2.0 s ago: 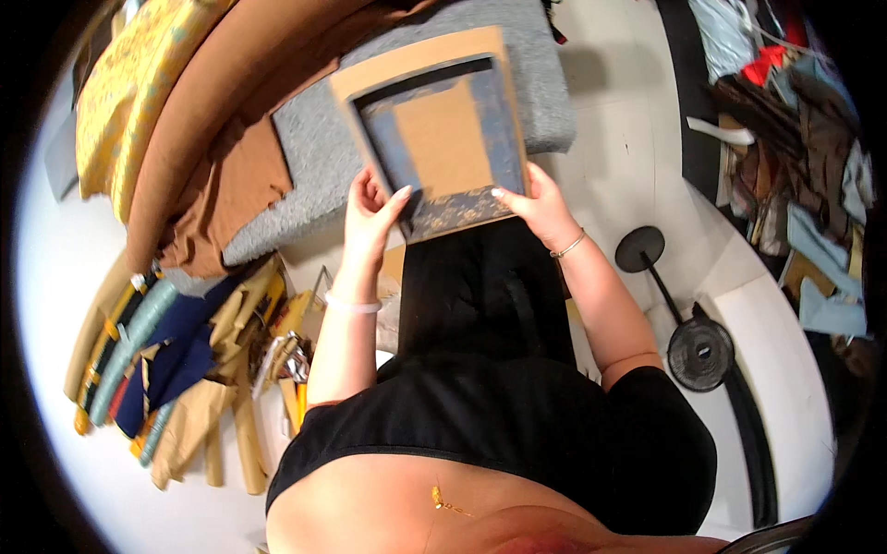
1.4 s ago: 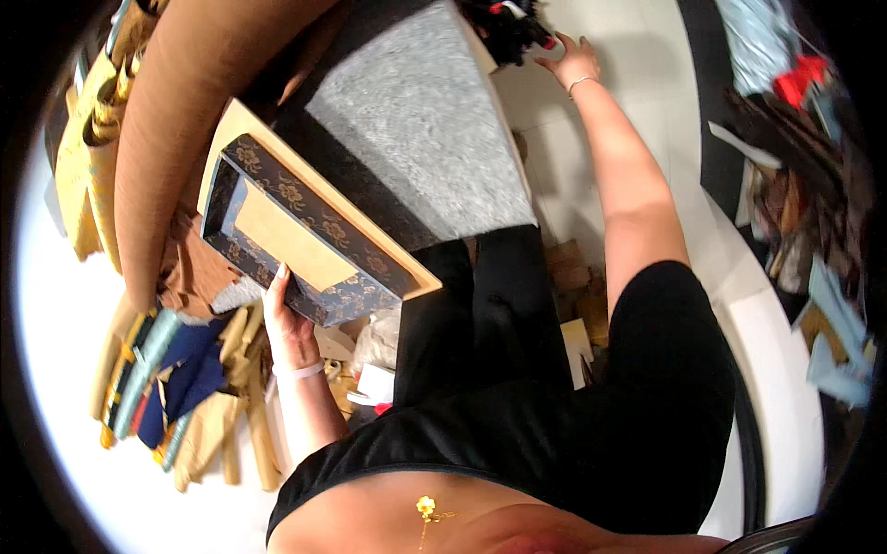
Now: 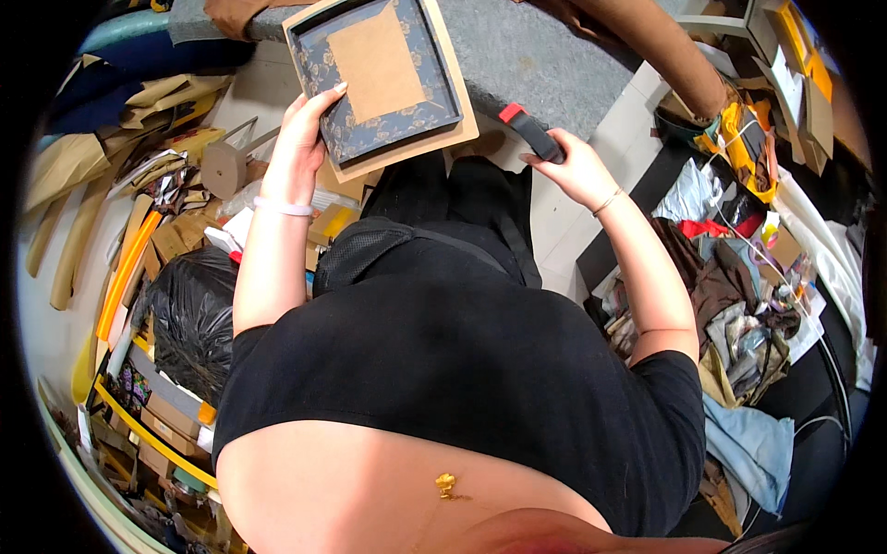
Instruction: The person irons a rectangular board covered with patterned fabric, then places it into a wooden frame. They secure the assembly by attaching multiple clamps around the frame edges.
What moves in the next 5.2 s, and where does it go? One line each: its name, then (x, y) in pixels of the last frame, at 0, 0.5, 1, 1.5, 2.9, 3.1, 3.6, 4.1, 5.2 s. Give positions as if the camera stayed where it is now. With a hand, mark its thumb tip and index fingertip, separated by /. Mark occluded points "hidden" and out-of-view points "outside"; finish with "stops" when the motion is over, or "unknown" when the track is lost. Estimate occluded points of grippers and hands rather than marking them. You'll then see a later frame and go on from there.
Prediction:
fabric-lined tray on wooden board: (378, 76) (409, 73) (430, 74) (446, 64) (435, 68) (490, 72) (504, 95) (498, 99) (388, 73)
large black spring clamp with red tips: (532, 133) (513, 157) (516, 159) (528, 163) (494, 176) (491, 183) (469, 183) (463, 183) (437, 186)
large black spring clamp with white-taped handle: hidden hidden hidden hidden (642, 118) (648, 154) (594, 156) (584, 159) (448, 29)
left hand: (340, 87)/(340, 81) (367, 75)/(371, 69) (391, 71)/(390, 65) (404, 62)/(402, 53) (408, 69)/(391, 56) (450, 54)/(446, 35) (483, 67)/(482, 48) (480, 74)/(479, 56) (380, 59)/(364, 48)
right hand: (528, 161)/(545, 152) (507, 186)/(531, 172) (514, 188)/(537, 175) (525, 193)/(548, 178) (635, 132)/(639, 137) (644, 173)/(651, 168) (606, 172)/(613, 157) (603, 170)/(608, 153) (576, 83)/(582, 89)

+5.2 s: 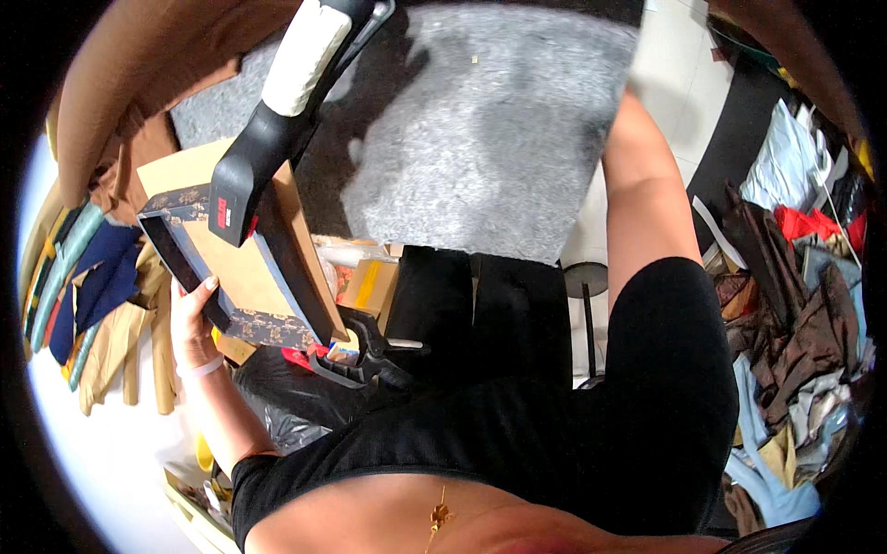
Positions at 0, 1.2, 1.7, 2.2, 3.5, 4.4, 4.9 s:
fabric-lined tray on wooden board: (243, 256) (253, 238) (257, 252) (259, 248) (258, 286) (133, 282) (156, 301)
large black spring clamp with red tips: (363, 360) hidden hidden hidden (210, 123) hidden hidden
large black spring clamp with white-taped handle: (284, 111) hidden hidden hidden (197, 301) (117, 367) (139, 394)
large black spring clamp with red tips: hidden (464, 207) (386, 294) (361, 288) (398, 305) (277, 247) (190, 119)
left hand: (210, 278)/(204, 247) (263, 268)/(280, 239) (262, 275)/(283, 243) (267, 270)/(289, 244) (259, 319)/(261, 293) (161, 371)/(162, 317) (178, 381)/(177, 353)
right hand: (571, 27)/(586, 31) (483, 255)/(503, 192) (381, 331)/(416, 312) (358, 329)/(399, 302) (253, 336)/(259, 262) (556, 9)/outside (692, 159)/(644, 149)

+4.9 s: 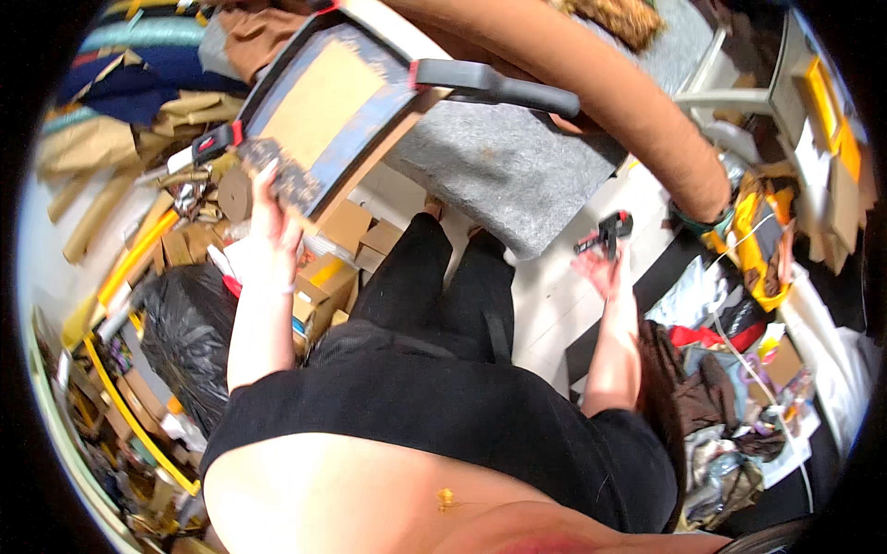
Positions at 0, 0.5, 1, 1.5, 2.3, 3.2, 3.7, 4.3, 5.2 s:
fabric-lined tray on wooden board: (330, 111) (295, 108) (275, 102) (271, 95) (254, 38) (385, 34) (367, 85) (352, 76) (351, 111)
large black spring clamp with white-taped handle: (208, 145) (180, 132) (179, 117) (182, 102) (150, 113) (291, 100) (333, 117) (297, 127) (268, 151)
large black spring clamp with red tips: (488, 83) outside outside outside outside outside outside outside (491, 74)
large black spring clamp with red tips: (607, 234) (445, 224) (326, 190) (319, 185) (278, 205) (400, 181) (395, 206) (374, 218) (380, 256)
small black spring clamp with red tips: hidden hidden hidden hidden hidden hidden hidden (594, 172) (614, 183)
left hand: (268, 168)/(280, 154) (245, 131)/(273, 106) (243, 118)/(273, 98) (244, 114)/(272, 91) (209, 113)/(238, 93) (340, 104)/(363, 96) (348, 141)/(373, 114) (315, 140)/(350, 124) (316, 176)/(327, 169)
right hand: (620, 241)/(596, 233) (412, 256)/(421, 256) (301, 227)/(337, 225) (285, 227)/(345, 227) outside (650, 248)/(644, 244) (546, 161)/(550, 160) (581, 173)/(581, 183) (609, 187)/(613, 189)

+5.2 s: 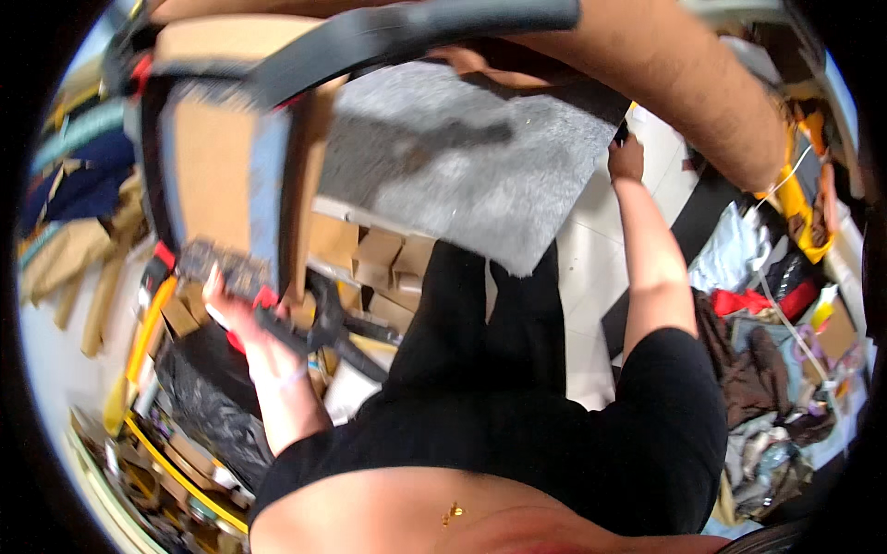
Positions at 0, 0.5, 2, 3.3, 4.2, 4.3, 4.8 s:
fabric-lined tray on wooden board: (229, 173) (191, 225) (155, 304) (187, 251) (271, 136) (258, 126) (204, 160)
large black spring clamp with white-taped handle: (157, 270) (109, 303) (80, 317) (68, 307) (102, 249) (123, 244) (177, 235)
large black spring clamp with red tips: (395, 42) outside outside (783, 254) (641, 106) (532, 63) (256, 34)
large black spring clamp with red tips: (322, 332) (300, 396) (280, 441) (308, 434) (327, 370) (316, 349) (299, 287)
small black spring clamp with red tips: (621, 133) (396, 303) (297, 380) (342, 377) (362, 343) (351, 275) (304, 246)
left hand: (215, 272)/(230, 251) (171, 303)/(185, 271) (149, 343)/(154, 307) (157, 324)/(164, 286) (200, 265)/(229, 227) (197, 258)/(236, 227) (254, 254)/(215, 226)
right hand: (616, 139)/(621, 140) (377, 352)/(428, 337) (294, 423)/(355, 396) (345, 420)/(411, 411) (382, 428)/(434, 333) (597, 238)/(568, 233) (598, 86)/(601, 82)

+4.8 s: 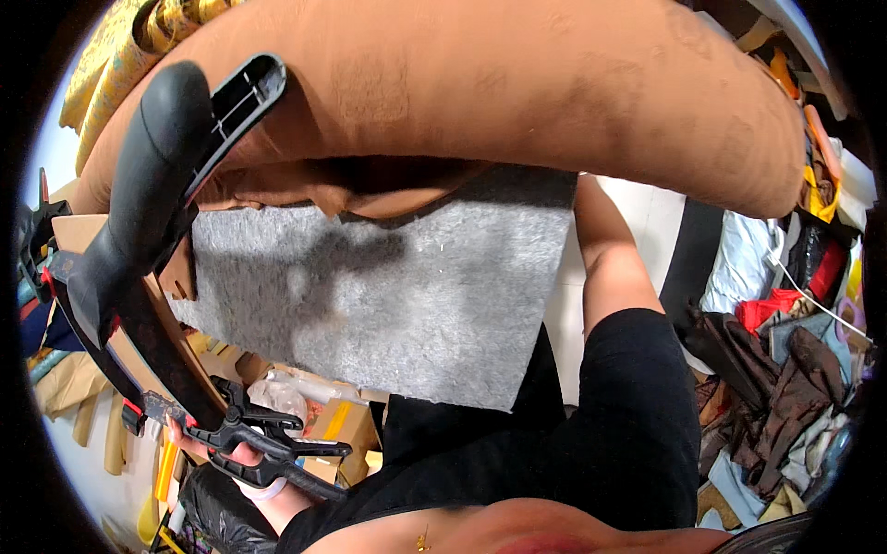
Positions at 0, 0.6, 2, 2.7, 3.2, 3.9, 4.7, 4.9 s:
fabric-lined tray on wooden board: (139, 339) (122, 331) (158, 409) (151, 425) (134, 422) (130, 412) (118, 435) (118, 432)
large black spring clamp with red tips: (39, 235) (40, 226) hidden hidden hidden hidden hidden (115, 475)
large black spring clamp with white-taped handle: (133, 415) (108, 427) (148, 466) (137, 461) (124, 454) (114, 444) (58, 380) (50, 363)
large black spring clamp with red tips: (152, 194) (190, 172) (142, 319) (120, 398) (97, 419) (96, 408) (245, 549) (242, 543)
large black spring clamp with red tips: (261, 457) (251, 491) (262, 508) (262, 528) (253, 532) (246, 527) (163, 496) (128, 467)
small black spring clamp with red tips: (256, 415) (236, 431) (232, 455) (238, 492) (229, 501) (224, 494) (185, 501) (161, 485)
small black spring clamp with white tape: hidden (583, 189) (287, 265) (206, 471) (181, 455) (173, 453) (205, 513) (190, 503)
small black spring clamp with white tape: hidden hidden (373, 308) (244, 465) stops
left hand: (204, 435)/(170, 399) (143, 435)/(163, 412) (176, 462)/(180, 444) (172, 469)/(175, 453) (158, 465)/(161, 451) (152, 456)/(152, 439) (107, 437)/(111, 406) (83, 435)/(85, 397)
right hand: (552, 137)/(554, 131) (588, 194)/(591, 186) (309, 294)/(302, 254) (215, 498)/(247, 482) (187, 477)/(217, 468) (188, 484)/(208, 464) (83, 422)/(69, 371) (87, 396)/(90, 365)

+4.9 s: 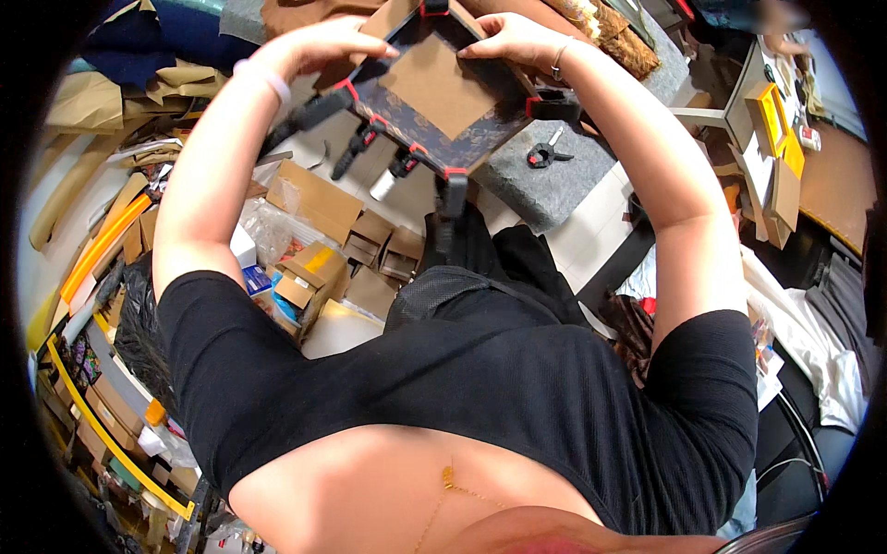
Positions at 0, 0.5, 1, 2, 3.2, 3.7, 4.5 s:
fabric-lined tray on wooden board: (437, 86) (511, 57) (484, 96) (442, 130) (457, 132) (453, 134) (371, 167)
large black spring clamp with red tips: (554, 108) (602, 144) (588, 181) (506, 229) (523, 237) (521, 239) (427, 182)
large black spring clamp with white-taped handle: (434, 7) (483, 16) (528, 28) (518, 74) (540, 77) (533, 79) (362, 44)
large black spring clamp with red tips: (450, 208) (405, 141) (402, 201) (354, 206) (365, 210) (365, 216) (395, 265)
large black spring clamp with red tips: (308, 116) (339, 68) (376, 22) (358, 40) (374, 36) (370, 43) (326, 167)
small black spring clamp with red tips: (356, 147) (398, 6) (384, 76) (354, 96) (367, 94) (365, 100) hidden
small black spring clamp with white tape: (395, 170) (406, 54) (391, 122) (354, 142) (368, 143) (366, 148) hidden
small black spring clamp with white tape: (546, 152) (546, 152) (546, 152) (538, 122) (541, 123) (539, 124) (376, 79)
left hand: (397, 52)/(403, 45) (367, 98)/(375, 98) (444, 141)/(444, 133) (392, 168)/(394, 159) (407, 171)/(407, 164) (404, 175)/(405, 168) (379, 220)/(377, 227)
right hand: (467, 57)/(465, 51) (559, 35)/(542, 44) (535, 72)/(528, 82) (532, 134)/(561, 138) (540, 133)/(563, 130) (540, 139)/(558, 127) (582, 191)/(582, 187)

